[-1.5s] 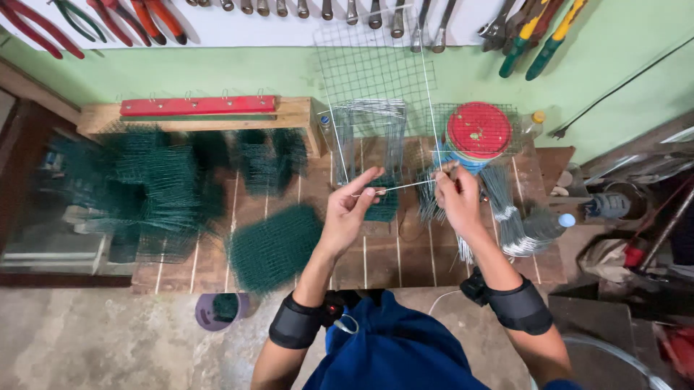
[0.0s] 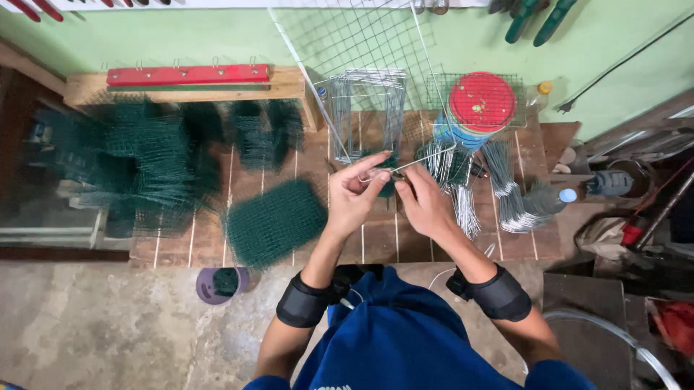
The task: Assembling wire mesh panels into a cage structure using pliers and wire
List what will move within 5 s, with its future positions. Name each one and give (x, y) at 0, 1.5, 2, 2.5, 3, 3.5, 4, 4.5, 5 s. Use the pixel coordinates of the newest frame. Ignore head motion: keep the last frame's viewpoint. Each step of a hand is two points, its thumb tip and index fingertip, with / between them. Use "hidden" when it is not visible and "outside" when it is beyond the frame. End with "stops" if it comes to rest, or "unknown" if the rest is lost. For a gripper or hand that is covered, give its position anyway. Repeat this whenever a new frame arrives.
green wire mesh panel with silver frame: (367, 76) (377, 91) (392, 98) (396, 100) (388, 96) (396, 93) (382, 99) (418, 123) (423, 117)
red-handled pliers: (399, 177) (398, 184) (405, 190) (406, 184) (403, 189) (400, 190) (397, 191) (414, 184) (415, 185)
left hand: (385, 177)/(385, 155) (385, 186)/(382, 162) (392, 193)/(393, 170) (395, 195)/(396, 171) (391, 194)/(391, 175) (384, 190)/(388, 172) (381, 190)/(379, 164) (388, 196)/(392, 169) (392, 196)/(396, 172)
right hand: (398, 182)/(397, 170) (395, 188)/(400, 187) (400, 197)/(399, 188) (400, 193)/(404, 177) (401, 195)/(407, 179) (396, 197)/(395, 189) (390, 196)/(399, 186) (398, 204)/(410, 178) (401, 206)/(413, 184)

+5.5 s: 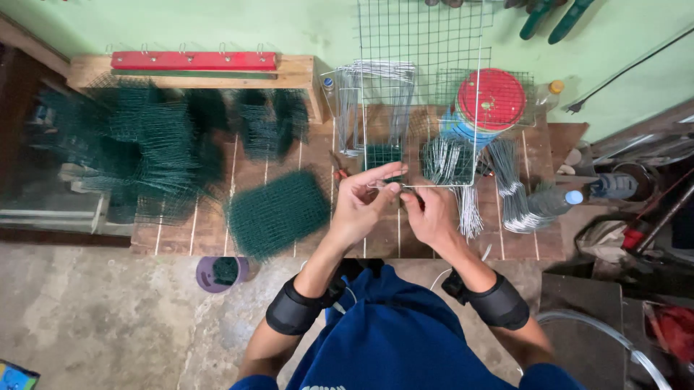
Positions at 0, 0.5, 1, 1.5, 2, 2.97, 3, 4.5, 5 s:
green wire mesh panel with silver frame: (421, 93) (372, 84) (375, 98) (366, 153) (381, 94) (359, 71) (359, 71) (371, 78) (370, 85)
red-handled pliers: (410, 191) (418, 200) (416, 194) (454, 190) (467, 175) (412, 170) (410, 170) (421, 185) (421, 186)
left hand: (397, 188)/(401, 164) (366, 181)/(358, 150) (364, 186)/(350, 149) (256, 158)/(288, 129) (342, 169)/(335, 155) (350, 165)/(350, 151) (351, 165)/(351, 152) (363, 171)/(361, 160) (373, 178)/(363, 168)
right hand: (402, 194)/(412, 198) (400, 197)/(399, 190) (419, 176)/(410, 177) (446, 176)/(443, 187) (490, 153)/(464, 150) (386, 172)/(408, 138) (383, 175)/(408, 138) (390, 183)/(399, 163) (391, 187)/(400, 170)

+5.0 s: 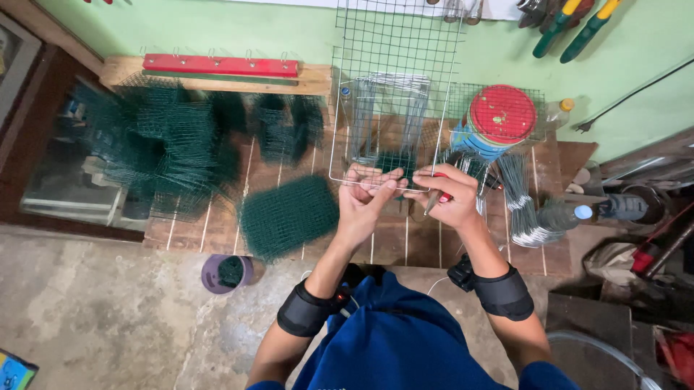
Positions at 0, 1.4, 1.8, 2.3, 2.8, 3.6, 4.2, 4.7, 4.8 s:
green wire mesh panel with silver frame: (393, 95) (419, 92) (402, 98) (402, 96) (414, 94) (389, 92) (373, 93) (369, 95) (367, 96)
red-handled pliers: (437, 195) (458, 204) (450, 206) (454, 206) (461, 203) (443, 188) (431, 192) (426, 196) (423, 197)
left hand: (391, 184)/(381, 174) (405, 195)/(389, 187) (401, 192)/(386, 181) (403, 193)/(388, 185) (412, 190)/(396, 188) (398, 189)/(374, 168) (388, 189)/(365, 167) (386, 188)/(365, 183) (384, 188)/(364, 183)
right hand: (407, 194)/(417, 178) (422, 204)/(474, 168) (421, 196)/(433, 189) (422, 197)/(434, 195) (433, 196)/(455, 193) (421, 185)/(430, 173) (409, 187)/(415, 181) (402, 193)/(409, 190) (400, 194)/(408, 189)

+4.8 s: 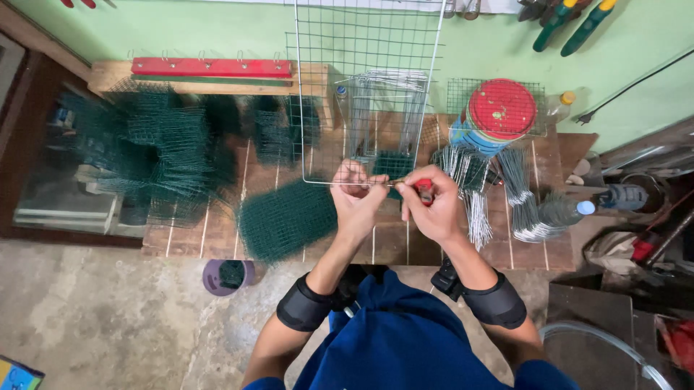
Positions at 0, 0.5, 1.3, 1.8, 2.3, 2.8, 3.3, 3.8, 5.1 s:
green wire mesh panel with silver frame: (364, 89) (363, 89) (359, 93) (384, 125) (396, 89) (390, 92) (390, 91) (387, 89) (401, 96)
red-handled pliers: (424, 191) (428, 190) (443, 183) (444, 185) (447, 180) (443, 181) (440, 183) (437, 184) (457, 173)
left hand: (384, 183)/(364, 179) (385, 183)/(367, 179) (400, 187)/(382, 184) (403, 188)/(388, 179) (412, 186)/(408, 172) (404, 188)/(404, 174) (399, 183)/(400, 170) (395, 183)/(397, 173) (372, 183)/(373, 169)
right hand: (400, 189)/(408, 183) (406, 189)/(420, 168) (417, 185)/(434, 161) (420, 184)/(432, 177) (421, 180)/(432, 177) (415, 184)/(427, 180) (414, 181)/(426, 178) (412, 181)/(423, 179) (443, 165)/(449, 152)

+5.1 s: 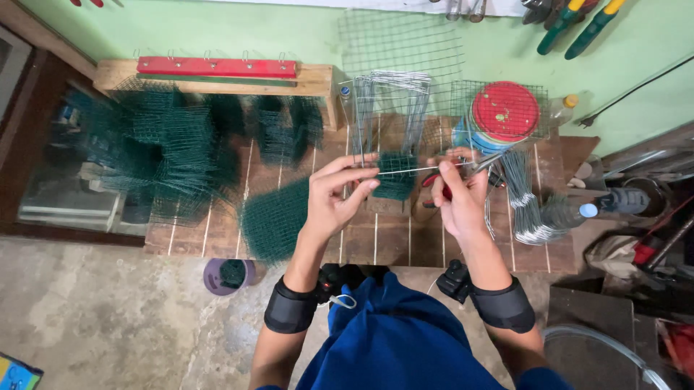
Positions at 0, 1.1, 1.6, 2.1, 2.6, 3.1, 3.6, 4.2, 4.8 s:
green wire mesh panel with silver frame: (406, 95) (424, 94) (426, 94) (429, 91) (433, 78) (438, 74) (424, 76) (415, 78) (397, 97)
red-handled pliers: (461, 173) (454, 182) (452, 183) (452, 185) (453, 183) (449, 185) (442, 190) (437, 190) (432, 190)
left hand: (375, 182)/(376, 169) (376, 181)/(373, 175) (374, 172)/(362, 177) (369, 172)/(354, 171) (383, 175)/(378, 151) (383, 175)/(384, 161) (375, 171)/(374, 169) (369, 168)/(370, 166) (392, 190)/(386, 160)
right hand: (446, 165)/(453, 153) (439, 170)/(450, 160) (438, 172)/(451, 161) (438, 174)/(452, 162) (438, 171)/(451, 163) (436, 172)/(448, 164) (428, 177)/(440, 173) (425, 176)/(434, 169) (421, 176)/(428, 168)

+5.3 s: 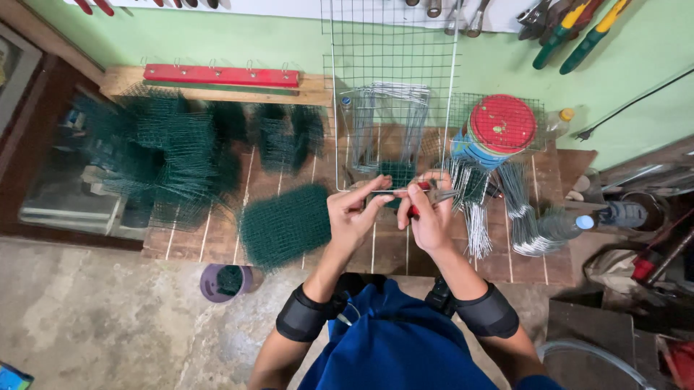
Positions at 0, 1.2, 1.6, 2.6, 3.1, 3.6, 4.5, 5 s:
green wire mesh panel with silver frame: (393, 100) (416, 85) (376, 82) (317, 100) (328, 126) (351, 132) (357, 135) (359, 127)
red-handled pliers: (429, 198) (438, 191) (404, 186) (372, 186) (372, 183) (375, 187) (373, 192) (375, 196)
left hand: (386, 197)/(383, 175) (393, 183)/(394, 172) (358, 179)/(356, 170) (325, 188)/(328, 168) (317, 181)/(322, 160) (334, 194)/(342, 177) (336, 200)/(346, 185) (343, 203)/(350, 189)
right hand: (416, 188)/(424, 177) (410, 185)/(435, 176) (380, 184)/(400, 172) (352, 183)/(353, 167) (355, 200)/(355, 180) (361, 202)/(366, 182) (357, 210)/(364, 192) (357, 213)/(368, 199)

